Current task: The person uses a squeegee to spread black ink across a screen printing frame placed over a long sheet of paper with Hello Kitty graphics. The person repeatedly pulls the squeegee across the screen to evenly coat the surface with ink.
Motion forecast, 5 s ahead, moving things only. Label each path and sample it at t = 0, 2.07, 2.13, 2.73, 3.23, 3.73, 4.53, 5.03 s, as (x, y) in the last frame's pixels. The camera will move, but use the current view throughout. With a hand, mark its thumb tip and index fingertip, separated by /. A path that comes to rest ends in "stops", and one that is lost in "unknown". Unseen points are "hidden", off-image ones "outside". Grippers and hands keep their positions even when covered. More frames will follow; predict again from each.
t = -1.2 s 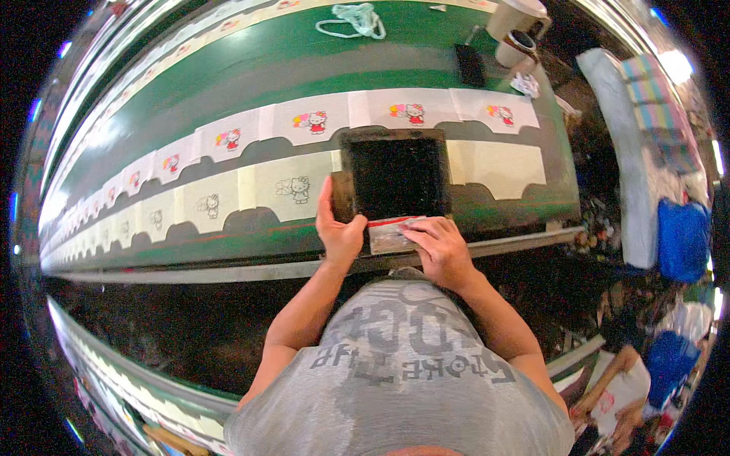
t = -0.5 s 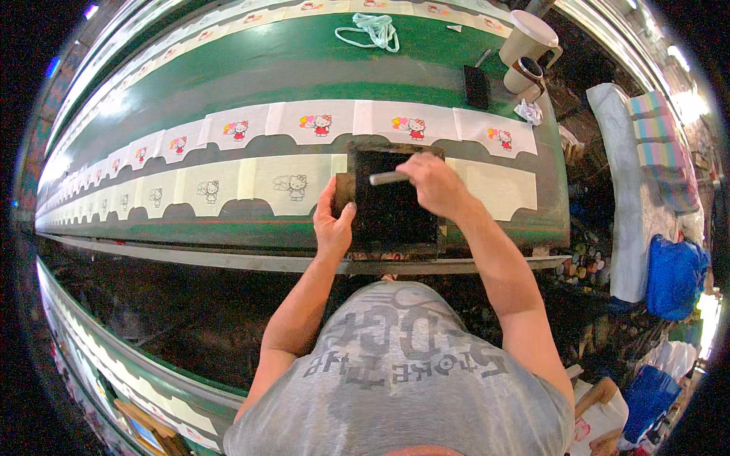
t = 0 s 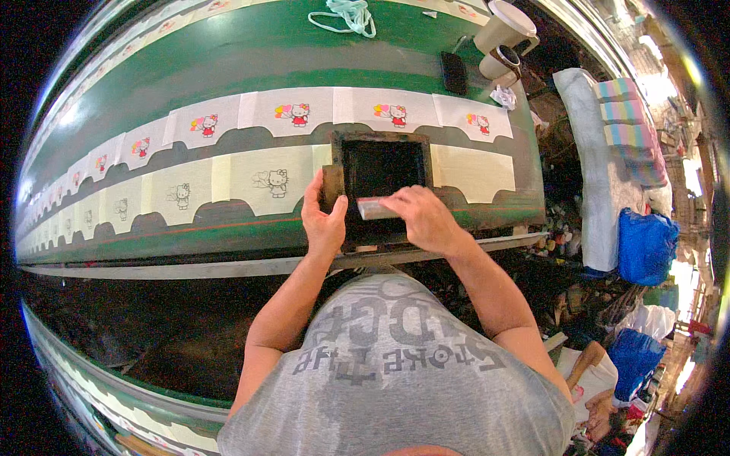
small wooden printing screen with black ink: (383, 189) (476, 192) (477, 194) (483, 182) (361, 200) (214, 366) (176, 428) outside
metal squeegee with red strip: (383, 207) (477, 188) (480, 193) (490, 223) (401, 247) (262, 368) (178, 411) (208, 430)
left hand: (342, 197)/(320, 170) (445, 201)/(428, 173) (446, 201)/(428, 173) (451, 202)/(428, 166) (334, 260)/(275, 251) (243, 394)/(213, 407) (204, 437)/outside (237, 453)/outside
right hand: (404, 217)/(383, 201) (491, 189)/(478, 178) (493, 200)/(479, 189) (496, 235)/(498, 217) (471, 284)/(485, 275) outside (137, 396)/(135, 408) (174, 425)/(178, 434)

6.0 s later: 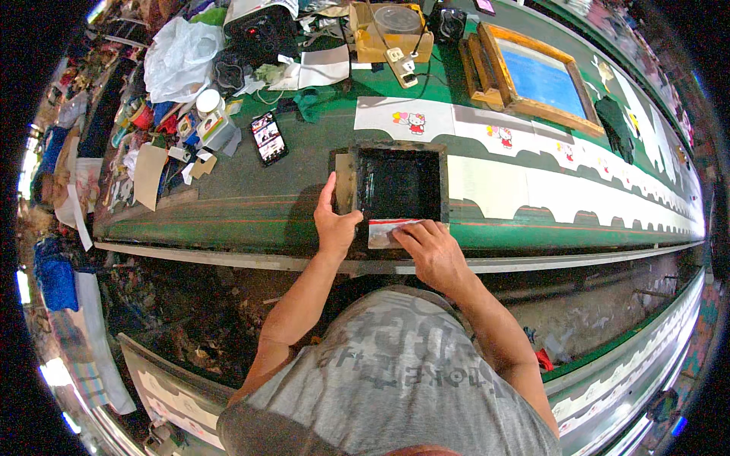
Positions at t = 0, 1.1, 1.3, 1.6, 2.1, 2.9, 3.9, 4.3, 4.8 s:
small wooden printing screen with black ink: (400, 196) (400, 194) (400, 197) (406, 193) (486, 200) (494, 205) (526, 198) (558, 206) (556, 206)
metal squeegee with red strip: (396, 234) (392, 233) (394, 239) (400, 238) (491, 242) (495, 169) (529, 240) (565, 243) (561, 213)
left hand: (360, 215)/(335, 172) (360, 208)/(339, 176) (364, 216)/(339, 178) (366, 219)/(340, 175) (452, 219)/(430, 179) (459, 209)/(438, 180) (498, 219)/(481, 180) (535, 221)/(522, 188) (535, 220)/(520, 187)
right hand: (412, 252)/(397, 233) (412, 244)/(392, 226) (410, 253)/(393, 235) (427, 253)/(418, 237) (508, 259)/(504, 243) (515, 178)/(501, 166) (542, 254)/(542, 241) (570, 255)/(570, 241) (574, 216)/(567, 209)

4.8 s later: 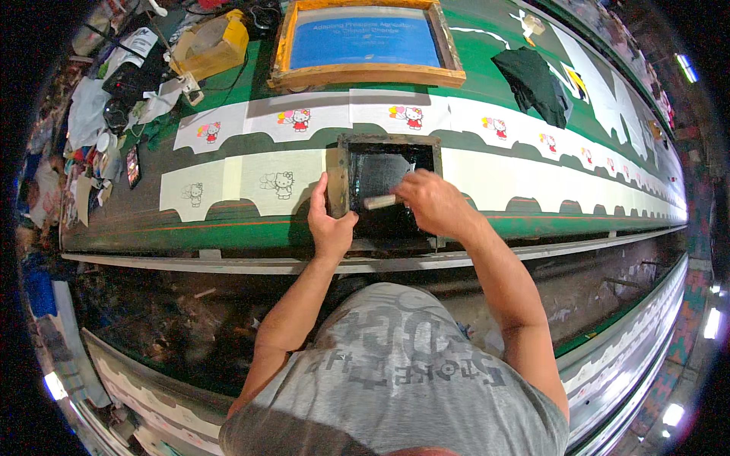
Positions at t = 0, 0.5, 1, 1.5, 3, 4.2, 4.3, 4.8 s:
small wooden printing screen with black ink: (390, 190) (393, 193) (395, 189) (474, 192) (488, 196) (545, 200) stops
metal squeegee with red strip: (388, 199) (387, 197) (391, 233) (480, 237) (491, 234) (552, 211) (553, 205) (550, 204)
left hand: (351, 211)/(325, 173) (353, 205)/(330, 174) (355, 212)/(329, 170) (442, 213)/(420, 173) (458, 210)/(435, 172) (524, 212)/(507, 180) stops
right hand: (412, 202)/(399, 192) (413, 208)/(391, 190) (414, 250)/(405, 232) (493, 252)/(489, 235) (507, 247)/(496, 229) (564, 214)/(559, 211) (563, 208)/(558, 205) (561, 215)/(553, 201)

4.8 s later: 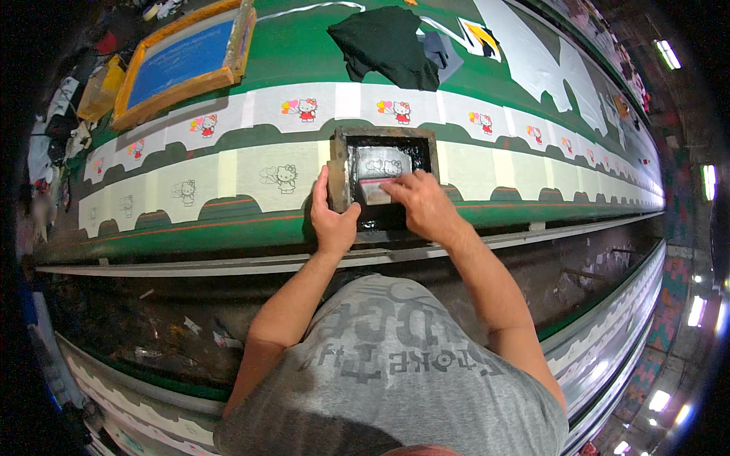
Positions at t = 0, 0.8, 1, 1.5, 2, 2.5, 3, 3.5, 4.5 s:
small wooden printing screen with black ink: (387, 182) (442, 178) (465, 179) (467, 181) (472, 183) (470, 182) (510, 180) (522, 184) (524, 185)
metal squeegee with red strip: (384, 190) (450, 224) (476, 222) (480, 214) (471, 157) (478, 220) (521, 218) (534, 218) (530, 209)
left hand: (353, 203)/(325, 168) (408, 202)/(383, 164) (437, 200)/(413, 162) (437, 199)/(413, 162) (441, 192)/(418, 163) (443, 199)/(418, 164) (490, 200)/(473, 165) (502, 199)/(487, 166) (506, 195)/(488, 169)
right hand: (407, 203)/(387, 185) (468, 239)/(462, 222) (490, 235)/(485, 221) (496, 219)/(485, 209) (489, 169)/(474, 153) (488, 231)/(481, 218) (532, 230)/(533, 219) (539, 225)/(537, 215) (541, 216)/(532, 205)

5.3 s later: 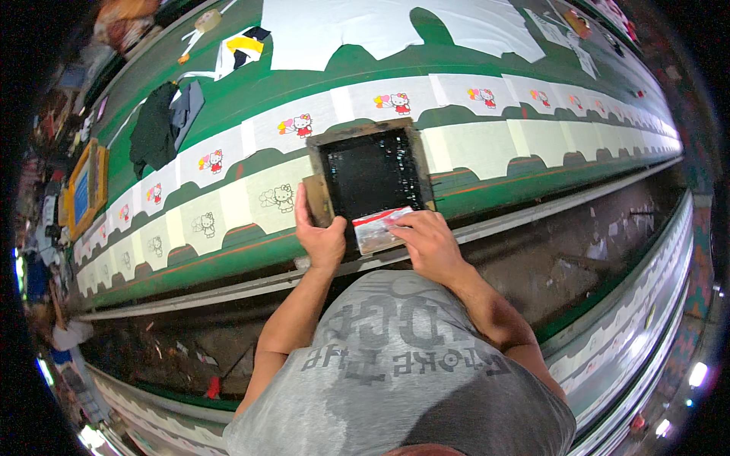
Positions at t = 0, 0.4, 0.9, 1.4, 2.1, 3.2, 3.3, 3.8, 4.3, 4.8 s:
small wooden printing screen with black ink: (371, 182) (394, 181) (397, 182) (393, 183) (414, 171) (487, 164) (486, 164) (486, 164) (493, 157) (541, 154)
metal squeegee with red strip: (382, 230) (405, 225) (389, 157) (393, 182) (427, 218) (489, 153) (484, 136) (491, 178) (508, 197) (559, 186)
left hand: (336, 216)/(300, 184) (359, 212)/(323, 177) (360, 204)/(328, 178) (358, 203)/(329, 178) (382, 202)/(345, 167) (458, 182)/(428, 155) (456, 179)/(428, 156) (456, 180)/(428, 157) (470, 185)/(443, 148) (524, 175)/(506, 142)
right hand: (408, 242)/(392, 228) (424, 236)/(405, 224) (413, 156)/(393, 149) (419, 188)/(394, 176) (448, 230)/(435, 213) (508, 151)/(494, 147) (504, 137)/(488, 129) (509, 185)/(494, 174) (520, 210)/(516, 193) (569, 196)/(563, 184)

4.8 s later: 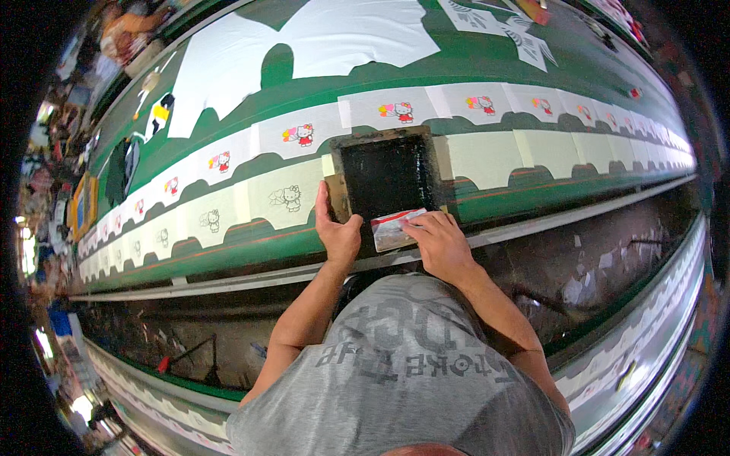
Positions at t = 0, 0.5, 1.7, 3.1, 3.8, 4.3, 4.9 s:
small wooden printing screen with black ink: (388, 186) (395, 187) (410, 175) (488, 174) (488, 168) (548, 164) (552, 167)
metal squeegee with red strip: (398, 230) (404, 208) (426, 223) (484, 157) (504, 208) (565, 198) (561, 168)
left hand: (354, 216)/(322, 181) (360, 209)/(331, 181) (379, 210)/(347, 173) (457, 189)/(430, 166) (462, 196)/(434, 158) (529, 184)/(512, 151) (533, 180)/(513, 153)
right hand: (420, 242)/(406, 227) (427, 204)/(411, 200) (450, 236)/(441, 219) (504, 162)/(486, 154) (521, 219)/(513, 202) (575, 207)/(570, 196) (574, 171)/(563, 162)

